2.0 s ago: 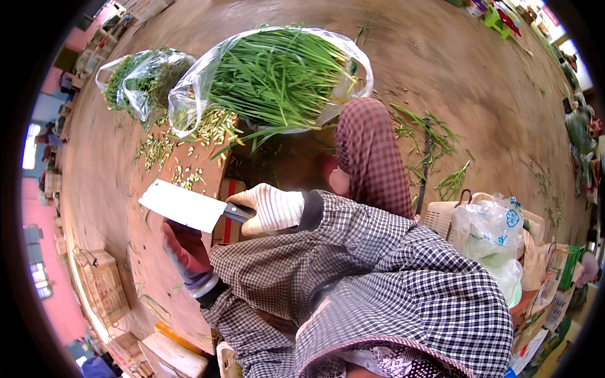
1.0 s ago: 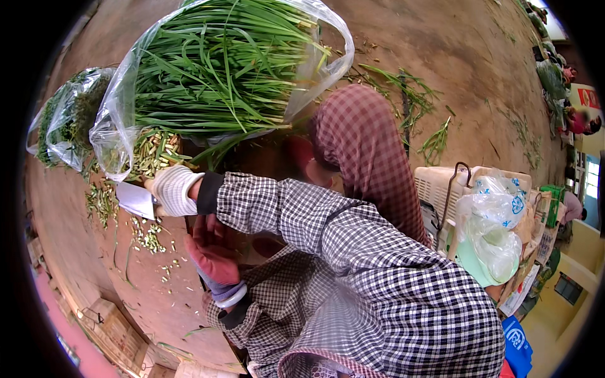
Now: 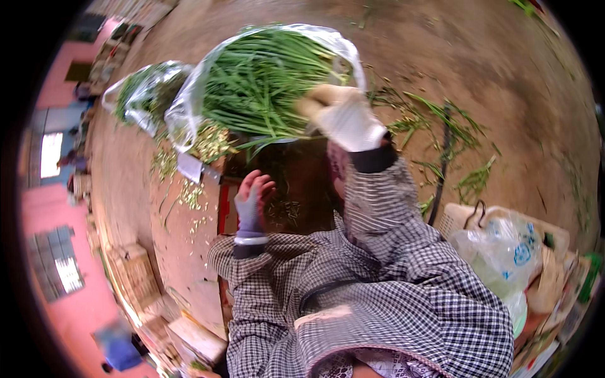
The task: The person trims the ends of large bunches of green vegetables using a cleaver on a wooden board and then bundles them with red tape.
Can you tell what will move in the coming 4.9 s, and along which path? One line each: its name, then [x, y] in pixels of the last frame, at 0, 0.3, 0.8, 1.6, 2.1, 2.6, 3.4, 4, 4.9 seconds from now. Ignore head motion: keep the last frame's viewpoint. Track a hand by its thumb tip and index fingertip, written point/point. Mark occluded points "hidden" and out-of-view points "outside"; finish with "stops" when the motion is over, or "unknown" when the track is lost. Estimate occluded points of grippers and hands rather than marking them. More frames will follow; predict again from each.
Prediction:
steel cleaver with dark handle: [195, 170] [195, 170] [191, 175] [182, 126] [187, 113] [194, 119] [181, 119] [180, 142] [192, 153]
pile of cut stem ends: [210, 142] [210, 142] [210, 142] [244, 139] [221, 140] [208, 137] [208, 137] hidden hidden
left hand: [257, 179]/[257, 171] [241, 202]/[231, 193] [191, 219]/[184, 214] [167, 148]/[160, 148] [222, 167]/[216, 155] [184, 187]/[176, 184] [229, 176]/[214, 159] [240, 204]/[231, 184] [258, 282]/[244, 277]
right hand: [301, 112]/[304, 105] [320, 109]/[323, 109] [224, 193]/[214, 165] [209, 119]/[201, 107] [220, 107]/[211, 95] [230, 114]/[219, 104] [217, 117]/[206, 105] [210, 137]/[201, 127] [224, 147]/[223, 142]

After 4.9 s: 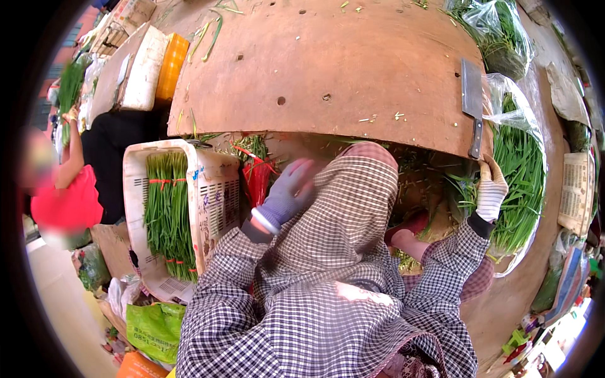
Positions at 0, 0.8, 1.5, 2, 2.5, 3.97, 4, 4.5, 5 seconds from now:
strip of red tape: hidden [263, 163] [255, 157] [232, 189] [339, 162] [344, 57] [341, 56] [346, 53] [346, 53]
left hand: [308, 183]/[310, 162] [277, 197]/[282, 201] [276, 176]/[279, 178] [264, 243]/[273, 238] [313, 233]/[329, 241] [291, 95]/[306, 102] [290, 95]/[303, 102] [420, 165]/[427, 136] [477, 212]/[473, 192]
right hand: [484, 163]/[485, 157] [473, 186]/[472, 180] [466, 207]/[466, 200] [459, 201]/[458, 193] [408, 214]/[404, 198] [485, 212]/[482, 212] [489, 222]/[486, 222] [477, 224]/[480, 230] [464, 222]/[468, 227]

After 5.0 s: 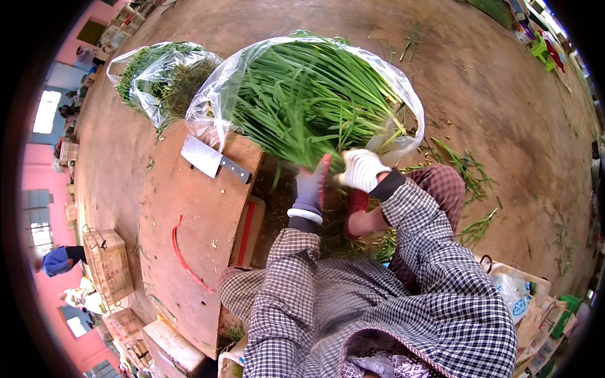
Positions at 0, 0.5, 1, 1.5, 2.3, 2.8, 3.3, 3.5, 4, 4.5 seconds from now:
bunch of green chives: [301, 137] [292, 151] [282, 162] [280, 159] [281, 161] [285, 161] [238, 187] [172, 206] [187, 253] [192, 234]
large clear plastic bag of chives: [307, 96] [310, 100] [308, 103] [294, 104] stops
left hand: [327, 158]/[312, 151] [307, 163]/[318, 161] [285, 175]/[297, 168] [292, 175]/[301, 165] [294, 180]/[308, 175] [295, 189]/[311, 182] [257, 269]/[293, 237] [233, 247]/[225, 229] [242, 248]/[237, 232] [229, 229]/[193, 201]
right hand: [337, 176]/[351, 164] [360, 150]/[358, 147] [354, 158]/[354, 151] [317, 189]/[324, 186] [330, 193]/[333, 195] [331, 180]/[331, 181] [336, 172]/[328, 163] [237, 247]/[223, 225] [211, 217]/[206, 203] [233, 164]/[228, 151]

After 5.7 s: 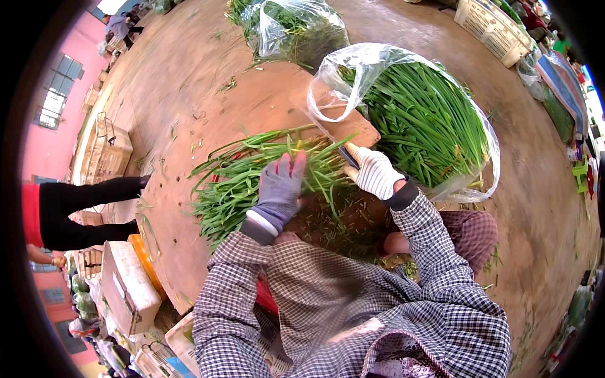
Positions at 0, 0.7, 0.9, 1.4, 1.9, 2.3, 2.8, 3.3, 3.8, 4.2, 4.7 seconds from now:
steel cleaver with dark handle: [329, 138] [331, 138] [334, 142] [328, 142] [341, 108] [325, 152] [307, 129] [296, 124] [307, 125] [328, 128] [305, 131]
bunch of green chives: [260, 177] [257, 167] [268, 166] [267, 169] [263, 173] [263, 173] [260, 173] [261, 173] [262, 177] stops
left hand: [297, 193]/[299, 150] [287, 182]/[277, 135] [280, 147]/[267, 120] [257, 138]/[256, 141] [297, 181]/[271, 133] [296, 179]/[273, 134] [299, 175]/[279, 138] [299, 175]/[283, 138] [293, 179]/[278, 145] [289, 178]/[268, 144] [292, 182]/[273, 142]
right hand: [350, 167]/[348, 146] [348, 168]/[347, 147] [351, 170]/[349, 148] [345, 174]/[342, 149] [359, 151]/[356, 134] [342, 178]/[343, 163] [329, 156]/[331, 157] [315, 147]/[324, 147] [320, 142]/[322, 141] [352, 158]/[346, 157] [321, 146]/[329, 145]

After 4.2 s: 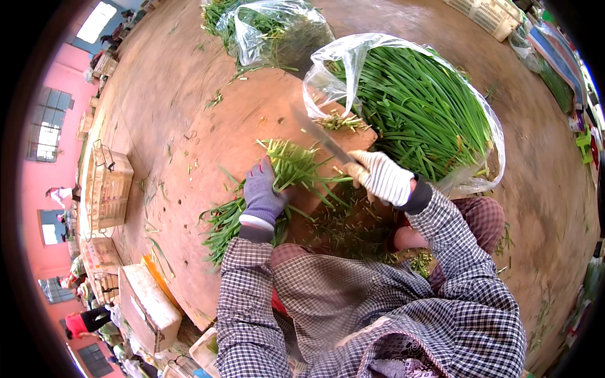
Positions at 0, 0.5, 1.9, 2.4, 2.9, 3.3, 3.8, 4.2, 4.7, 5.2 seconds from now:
steel cleaver with dark handle: [321, 135] [300, 139] [316, 146] [344, 139] [407, 119] [415, 127] [494, 123] [490, 117] [487, 136] [489, 103]
bunch of green chives: [265, 192] [263, 194] [264, 194] [265, 194] [246, 166] [254, 122] stops
left hand: [290, 189]/[264, 157] [293, 193]/[269, 155] [290, 196]/[274, 154] [293, 198]/[275, 154] [268, 155]/[284, 133] [241, 133]/[247, 107] [420, 195]/[422, 158] [449, 167]/[443, 167] [465, 161]/[461, 166] [452, 148]/[455, 159]
right hand: [349, 166]/[343, 164] [317, 153]/[325, 152] [348, 171]/[343, 171] [374, 164]/[372, 169] [428, 156]/[422, 152] [425, 174]/[427, 156] [493, 163]/[496, 156] [490, 148]/[492, 139] [483, 167]/[492, 148] [489, 131]/[492, 123]

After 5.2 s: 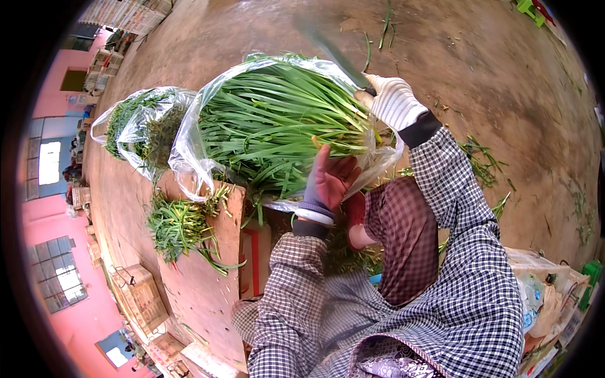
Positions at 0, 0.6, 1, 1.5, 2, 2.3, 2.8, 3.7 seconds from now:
steel cleaver with dark handle: [337, 59] [319, 89] [368, 63] [334, 89] [427, 50] [429, 47] [361, 27] [301, 110]
bunch of green chives: [298, 109] [287, 114] [262, 131] [273, 120] [276, 133] [269, 134] [272, 139] [269, 130]
large clear plastic bag of chives: [284, 128] [284, 128] [284, 128] [277, 131] [296, 129] [278, 127] stops
left hand: [322, 148]/[343, 148] [323, 125]/[335, 120] [286, 163]/[295, 153] [300, 144]/[310, 135] [296, 163]/[300, 161] [287, 177]/[290, 175] [291, 176]/[295, 177] [305, 152]/[312, 146]
right hand: [357, 93]/[360, 77] [340, 122]/[339, 110] [381, 101]/[382, 89] [348, 139]/[349, 120] [433, 92]/[434, 75] [435, 89]/[434, 76] [363, 63]/[361, 49] [321, 157]/[318, 130]

